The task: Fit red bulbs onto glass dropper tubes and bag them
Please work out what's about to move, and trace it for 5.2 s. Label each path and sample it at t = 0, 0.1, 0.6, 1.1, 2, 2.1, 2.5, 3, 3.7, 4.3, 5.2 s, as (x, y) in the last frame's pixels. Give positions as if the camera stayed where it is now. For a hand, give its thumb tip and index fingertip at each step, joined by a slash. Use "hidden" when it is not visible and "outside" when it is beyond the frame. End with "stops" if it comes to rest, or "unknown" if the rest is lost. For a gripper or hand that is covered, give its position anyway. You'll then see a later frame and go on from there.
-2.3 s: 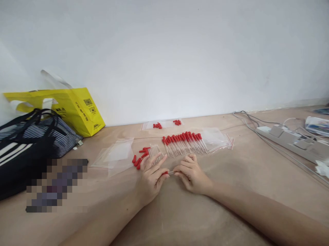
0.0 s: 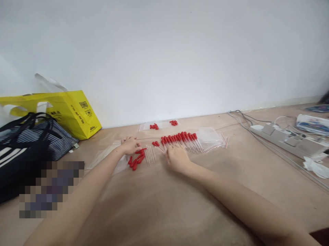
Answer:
red rubber bulb: (138, 152) (138, 152) (160, 176) (164, 169) (164, 167) (164, 168) (165, 173) (165, 174) (164, 172) (160, 167) (160, 142)
glass dropper tube: (162, 152) (168, 158) (180, 170) (180, 170) (174, 168) (175, 168) (174, 172) (174, 173) (173, 172) (168, 167) hidden
left hand: (142, 148)/(141, 149) (141, 147)/(140, 149) (155, 174)/(156, 175) (164, 169)/(166, 170) (163, 168)/(168, 168) (163, 169)/(168, 169) (166, 172)/(169, 174) (166, 173)/(170, 176) (165, 172)/(167, 173) (162, 166)/(162, 167) (140, 160)/(137, 157)
right hand: (167, 154)/(169, 153) (174, 159)/(176, 159) (187, 170)/(189, 168) (183, 169)/(184, 169) (177, 169)/(174, 170) (177, 170)/(173, 169) (178, 172)/(172, 171) (175, 174)/(171, 173) (172, 172)/(172, 174) (172, 171)/(169, 168) (163, 147)/(164, 147)

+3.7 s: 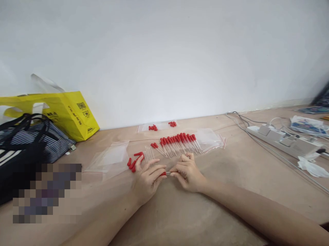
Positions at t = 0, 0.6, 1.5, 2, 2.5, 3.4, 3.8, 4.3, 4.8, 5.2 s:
red rubber bulb: (163, 174) (159, 169) (159, 143) hidden hidden hidden hidden hidden hidden hidden
glass dropper tube: (172, 173) (167, 168) hidden hidden hidden hidden hidden hidden hidden hidden
red rubber bulb: hidden hidden hidden (134, 155) (140, 149) (159, 179) (163, 173) (162, 170) (162, 172) (163, 175)
glass dropper tube: hidden hidden hidden hidden hidden (177, 167) (177, 168) (173, 170) (171, 172) (171, 174)
left hand: (164, 173)/(166, 174) (161, 168)/(161, 168) (138, 161)/(135, 159) (136, 153)/(135, 153) (140, 152)/(139, 152) (153, 173)/(165, 174) (161, 174)/(162, 175) (162, 172)/(164, 171) (163, 172)/(165, 175) (164, 175)/(166, 179)
right hand: (171, 173)/(172, 176) (172, 172)/(168, 169) (161, 148)/(162, 148) (155, 150)/(157, 151) (157, 154)/(158, 155) (180, 169)/(183, 167) (180, 167)/(181, 170) (176, 171)/(176, 173) (175, 171)/(173, 175) (174, 173)/(171, 177)

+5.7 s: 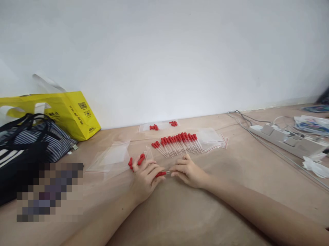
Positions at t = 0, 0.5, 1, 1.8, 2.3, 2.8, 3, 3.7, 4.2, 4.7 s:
red rubber bulb: (161, 174) (161, 174) (157, 145) hidden hidden hidden hidden hidden hidden hidden
glass dropper tube: (172, 172) (171, 172) (165, 153) hidden hidden hidden hidden hidden hidden hidden
red rubber bulb: (131, 162) (131, 162) (130, 162) (130, 163) (131, 157) (162, 173) (161, 172) (160, 168) (161, 171) (164, 175)
glass dropper tube: hidden hidden hidden hidden hidden (179, 167) (178, 167) (172, 166) (171, 171) (173, 175)
left hand: (165, 174)/(165, 173) (161, 171)/(163, 174) (143, 160)/(144, 154) (130, 157)/(128, 159) (131, 156)/(129, 161) (162, 173)/(165, 172) (162, 173)/(165, 171) (161, 169)/(161, 169) (162, 171)/(165, 173) (164, 175)/(168, 177)
right hand: (172, 174)/(170, 173) (176, 171)/(172, 173) (171, 157)/(169, 157) (156, 150)/(157, 150) (152, 152)/(155, 153) (187, 167)/(184, 167) (185, 168)/(184, 168) (176, 167)/(175, 170) (174, 172)/(173, 174) (176, 174)/(175, 176)

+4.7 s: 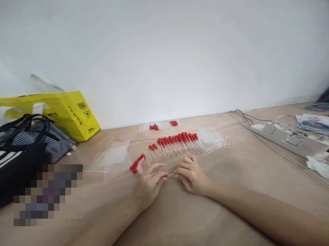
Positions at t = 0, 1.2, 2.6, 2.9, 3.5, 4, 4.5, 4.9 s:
red rubber bulb: (165, 176) (165, 173) (156, 146) hidden hidden hidden hidden hidden
glass dropper tube: (174, 176) (173, 173) (161, 153) hidden hidden hidden hidden hidden
red rubber bulb: hidden hidden (136, 165) (136, 165) (163, 169) (169, 173) (175, 169) (184, 164)
glass dropper tube: hidden hidden hidden hidden hidden (154, 158) (159, 161) (165, 173)
left hand: (165, 175)/(169, 178) (166, 173)/(170, 170) (136, 160)/(135, 161) (138, 158)/(136, 161) (158, 168)/(158, 170) (152, 157)/(156, 159) (162, 161)/(163, 165) (166, 172)/(161, 172)
right hand: (176, 175)/(175, 177) (176, 173)/(176, 174) (160, 151)/(160, 151) (161, 153)/(162, 154) (174, 174)/(174, 166) (172, 176)/(169, 173) (178, 173)/(176, 170) (187, 166)/(184, 162)

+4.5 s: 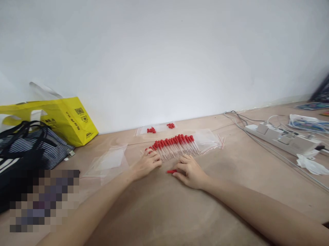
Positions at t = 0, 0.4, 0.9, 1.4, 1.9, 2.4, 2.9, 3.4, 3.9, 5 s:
red rubber bulb: (172, 172) (181, 167) (182, 166) (176, 171) (175, 172) (175, 176) (175, 176) (176, 171) (173, 174) (156, 152)
glass dropper tube: (157, 164) (162, 176) (161, 170) (164, 172) (165, 174) (166, 176) (166, 178) (165, 172) (164, 174) (149, 158)
left hand: (159, 164)/(160, 168) (163, 175)/(158, 175) (157, 171)/(156, 175) (158, 172)/(162, 172) (160, 174)/(163, 176) (159, 176)/(165, 177) (159, 178)/(167, 178) (162, 172)/(163, 174) (158, 172)/(164, 175) (146, 159)/(147, 165)
right hand: (174, 175)/(173, 173) (183, 168)/(181, 165) (181, 168)/(180, 167) (175, 173)/(171, 172) (174, 174)/(172, 175) (173, 178)/(171, 178) (171, 179)/(172, 180) (172, 174)/(170, 169) (172, 174)/(171, 174) (180, 164)/(178, 157)

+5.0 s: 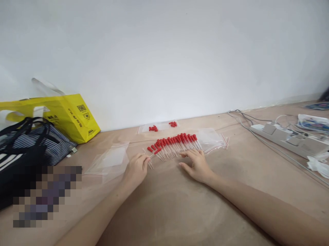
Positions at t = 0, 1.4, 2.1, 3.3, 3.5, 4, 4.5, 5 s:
red rubber bulb: hidden (143, 160) (173, 172) (181, 163) (181, 166) stops
glass dropper tube: hidden (149, 164) (150, 162) (167, 172) (163, 174) (163, 173) (155, 174) (165, 172)
left hand: (148, 158)/(149, 164) (144, 163)/(143, 163) (147, 157)/(150, 160) (170, 174)/(169, 178) (167, 176)/(167, 176) (159, 172)/(158, 175) (155, 167)/(162, 168) (161, 171)/(162, 170)
right hand: (182, 163)/(181, 157) (179, 167)/(177, 167) (175, 172)/(169, 170) (182, 167)/(179, 164) (183, 169)/(183, 167) (180, 166)/(179, 167) (180, 166)/(176, 166) (180, 168)/(176, 167)

